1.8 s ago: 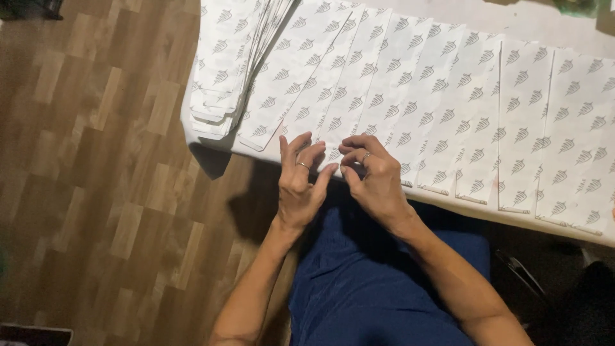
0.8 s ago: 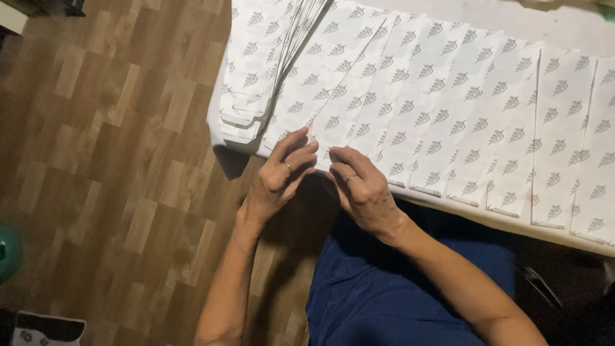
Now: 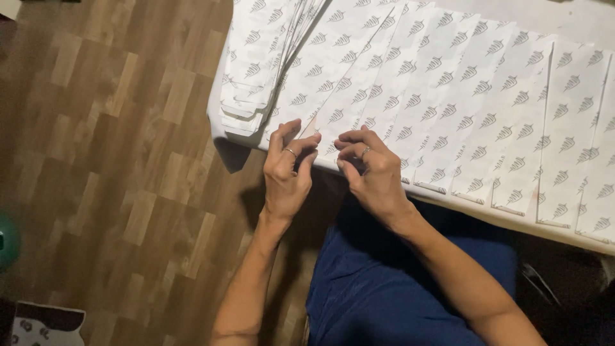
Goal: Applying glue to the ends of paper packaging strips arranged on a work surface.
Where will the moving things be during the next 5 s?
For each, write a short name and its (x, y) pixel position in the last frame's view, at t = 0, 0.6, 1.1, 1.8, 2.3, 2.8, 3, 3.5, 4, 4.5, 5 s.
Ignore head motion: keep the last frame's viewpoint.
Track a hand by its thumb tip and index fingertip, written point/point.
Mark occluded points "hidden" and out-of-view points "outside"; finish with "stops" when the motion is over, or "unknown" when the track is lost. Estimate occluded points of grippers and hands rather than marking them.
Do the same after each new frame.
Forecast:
white leaf-printed paper strip: (325, 67) (325, 67) (331, 63) (333, 65) (333, 67) (333, 64) (336, 63) (494, 58) stops
left hand: (316, 149)/(315, 145) (277, 151)/(292, 131) (275, 145)/(284, 128) (282, 140)/(286, 130) (287, 131)/(283, 122) (283, 132)/(276, 120) (280, 128)/(274, 120) (298, 176)/(309, 168) (353, 229)/(348, 215) outside outside
right hand: (337, 158)/(340, 158) (338, 158)/(334, 148) (293, 150)/(297, 142) (295, 145)/(301, 146) (299, 139)/(304, 145) (301, 145)/(304, 145) (294, 145)/(291, 143) (324, 201)/(322, 199) (574, 183)/(578, 167) outside outside

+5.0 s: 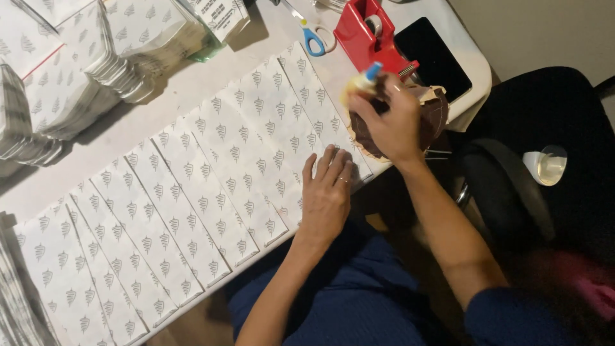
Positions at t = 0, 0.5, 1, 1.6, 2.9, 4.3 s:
yellowish glue bottle with blue nozzle: (359, 86) (413, 164) (420, 176) (398, 191) (391, 188) (383, 201)
left hand: (350, 172)/(352, 162) (359, 170)/(357, 153) (346, 187)/(344, 168) (346, 198)/(343, 170) (341, 206)/(340, 171) (333, 185)/(342, 171)
right hand: (351, 97)/(364, 77) (412, 170)/(421, 145) (427, 172)/(423, 167) (398, 189)/(406, 171) (391, 182)/(399, 167) (374, 196)/(387, 176)

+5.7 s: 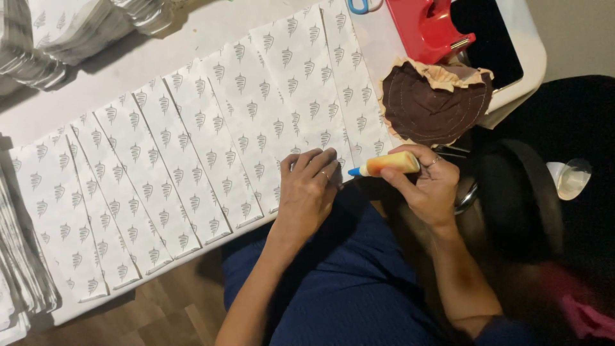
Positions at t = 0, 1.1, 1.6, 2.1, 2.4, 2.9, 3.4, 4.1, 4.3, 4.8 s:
yellowish glue bottle with blue nozzle: (388, 164) (373, 169) (417, 160) (402, 162) (369, 174) (339, 185) (352, 178) (366, 170) (337, 182) (289, 203)
left hand: (338, 182)/(338, 163) (321, 170)/(338, 162) (330, 173)/(344, 157) (302, 178)/(310, 174) (312, 193)/(309, 182) (314, 201)/(309, 180) (304, 187)/(308, 179) (272, 191)/(282, 190) (276, 207)/(277, 200) (281, 218)/(277, 198)
right hand: (381, 171)/(394, 150) (364, 173)/(375, 157) (421, 162)/(430, 147) (406, 165)/(415, 149) (364, 179)/(374, 160) (330, 192)/(336, 174) (344, 184)/(351, 167) (365, 172)/(371, 156) (335, 186)/(342, 166) (281, 212)/(282, 196)

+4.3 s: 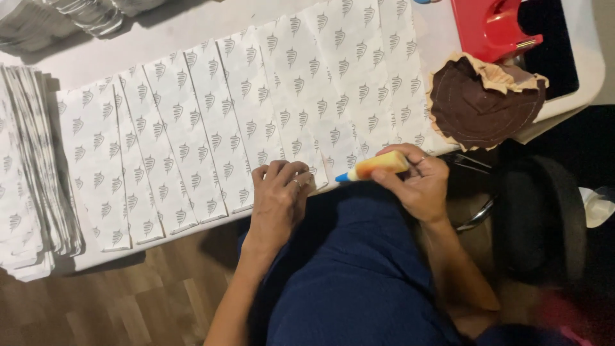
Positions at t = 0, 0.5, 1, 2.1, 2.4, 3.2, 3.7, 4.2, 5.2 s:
yellowish glue bottle with blue nozzle: (377, 167) (330, 180) (355, 175) (343, 176) (311, 186) (314, 186) (309, 185) (287, 189) (264, 197)
left hand: (308, 186)/(311, 179) (311, 198)/(311, 176) (310, 181)/(311, 177) (271, 191)/(278, 190) (275, 205)/(277, 190) (274, 192)/(275, 188) (260, 196)/(274, 188) (240, 206)/(237, 198) (237, 202)/(236, 197)
right hand: (374, 171)/(383, 153) (320, 188)/(324, 172) (348, 181)/(355, 165) (337, 183)/(346, 163) (303, 192)/(308, 174) (307, 190)/(311, 175) (303, 190)/(307, 175) (280, 195)/(285, 176) (258, 203)/(260, 186)

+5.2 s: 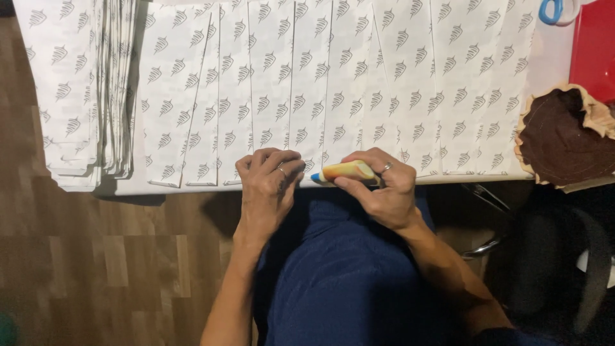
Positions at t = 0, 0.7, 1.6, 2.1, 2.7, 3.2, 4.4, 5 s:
yellowish glue bottle with blue nozzle: (346, 172) (372, 169) (274, 172) (303, 172) (318, 170) (263, 172) (234, 175) (241, 174)
left hand: (302, 171)/(304, 165) (285, 179)/(309, 164) (263, 189)/(263, 169) (266, 175)/(261, 168) (244, 175)/(259, 169) (233, 185)/(227, 172) (212, 180)/(226, 171) (194, 179)/(190, 177)
right hand: (337, 177)/(345, 160) (368, 171)/(376, 155) (268, 179)/(270, 163) (295, 177)/(299, 160) (310, 175)/(316, 159) (255, 180)/(259, 162) (228, 181)/(229, 166) (236, 179)/(239, 162)

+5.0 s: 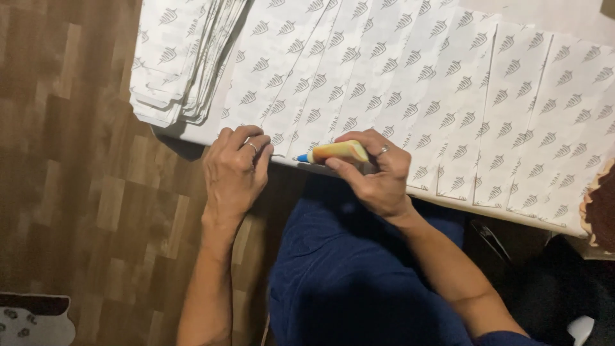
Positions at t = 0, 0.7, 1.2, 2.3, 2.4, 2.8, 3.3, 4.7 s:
yellowish glue bottle with blue nozzle: (336, 153) (280, 143) (303, 148) (267, 135) (260, 136) (231, 127) (256, 137) (453, 143)
left hand: (271, 144)/(267, 141) (261, 161)/(263, 140) (266, 148)/(265, 141) (225, 132)/(227, 121) (222, 136)/(226, 122) (218, 150)/(226, 123) (226, 139)/(225, 121) (240, 188)/(244, 177)
right hand: (328, 157)/(339, 140) (271, 149)/(275, 132) (294, 152)/(301, 136) (258, 140)/(264, 123) (251, 142)/(257, 125) (225, 134)/(228, 117) (250, 143)/(252, 125) (464, 129)/(467, 115)

